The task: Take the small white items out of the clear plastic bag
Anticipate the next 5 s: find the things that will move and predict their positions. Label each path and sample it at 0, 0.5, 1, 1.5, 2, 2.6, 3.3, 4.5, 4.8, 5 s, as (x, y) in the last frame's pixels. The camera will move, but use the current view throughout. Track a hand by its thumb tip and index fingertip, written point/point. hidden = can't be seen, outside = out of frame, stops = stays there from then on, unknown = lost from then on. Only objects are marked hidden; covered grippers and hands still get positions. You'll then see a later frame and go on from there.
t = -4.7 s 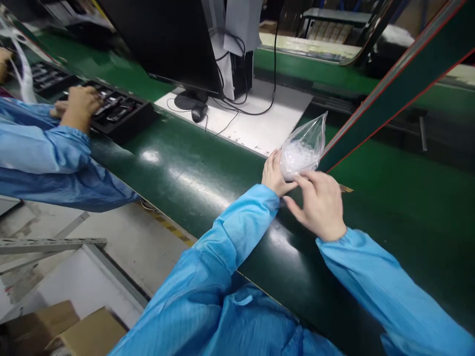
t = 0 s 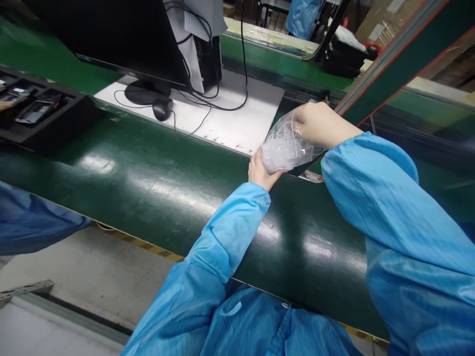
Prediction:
clear plastic bag of white parts: (286, 145) (285, 145) (281, 145) (286, 151) (304, 143) stops
bunch of small white plastic frames: hidden hidden hidden hidden (352, 178) (330, 218) (332, 219) (328, 222) (331, 224) (333, 226)
left hand: (281, 172)/(261, 147) (281, 171)/(260, 147) (282, 172)/(262, 145) (281, 174)/(260, 153) (317, 205)/(311, 198) (337, 220)/(322, 216) (335, 222)/(324, 210) (337, 234)/(340, 203) (337, 234)/(340, 204) (341, 234)/(341, 205)
right hand: (292, 120)/(288, 121) (307, 124)/(297, 125) (290, 132)/(294, 127) unknown

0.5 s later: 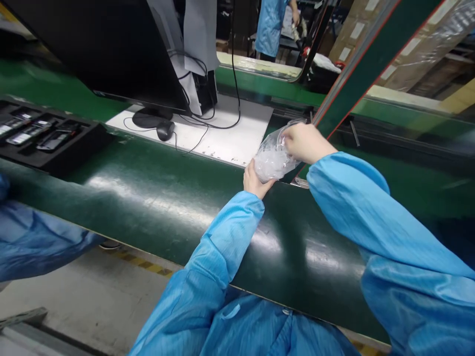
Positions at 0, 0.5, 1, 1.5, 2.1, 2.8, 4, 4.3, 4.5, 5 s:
clear plastic bag of white parts: (275, 156) (271, 156) (275, 161) (288, 154) stops
bunch of small white plastic frames: hidden hidden hidden (331, 181) (322, 221) (324, 222) (320, 224) (323, 227) (325, 228) hidden
left hand: (274, 180)/(253, 159) (275, 180)/(254, 158) (273, 182)/(253, 165) (305, 208)/(301, 203) (327, 222)/(315, 219) (326, 224)/(316, 213) (328, 235)/(329, 206) (328, 235)/(329, 206) (331, 235)/(330, 207) (325, 223)/(313, 204)
right hand: (290, 138)/(282, 139) (276, 145)/(279, 141) unknown

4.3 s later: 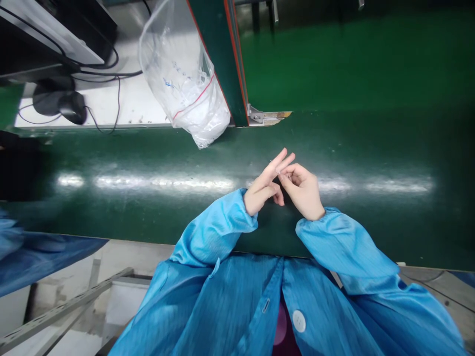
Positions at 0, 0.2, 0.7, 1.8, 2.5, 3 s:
bunch of small white plastic frames: (281, 176) (284, 178) hidden (289, 168) (278, 176) (278, 171)
left hand: (283, 187)/(286, 148) (286, 187)/(287, 149) (282, 173)/(273, 148) (272, 167)/(274, 153) (282, 178)/(282, 157) (281, 177)/(283, 158)
right hand: (278, 175)/(279, 176) (276, 177)/(279, 176) (279, 176)/(280, 181) (292, 168)/(293, 158) (283, 176)/(283, 162) (282, 172)/(282, 170)

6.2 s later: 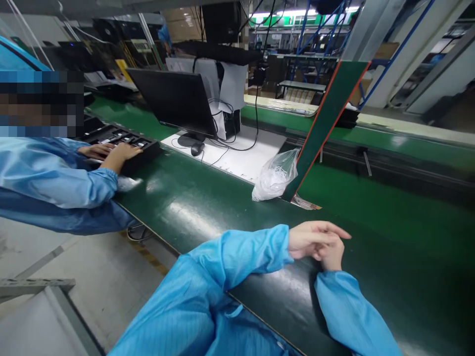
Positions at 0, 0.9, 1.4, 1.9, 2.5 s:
left hand: (341, 243)/(348, 239) (317, 256)/(312, 255) stops

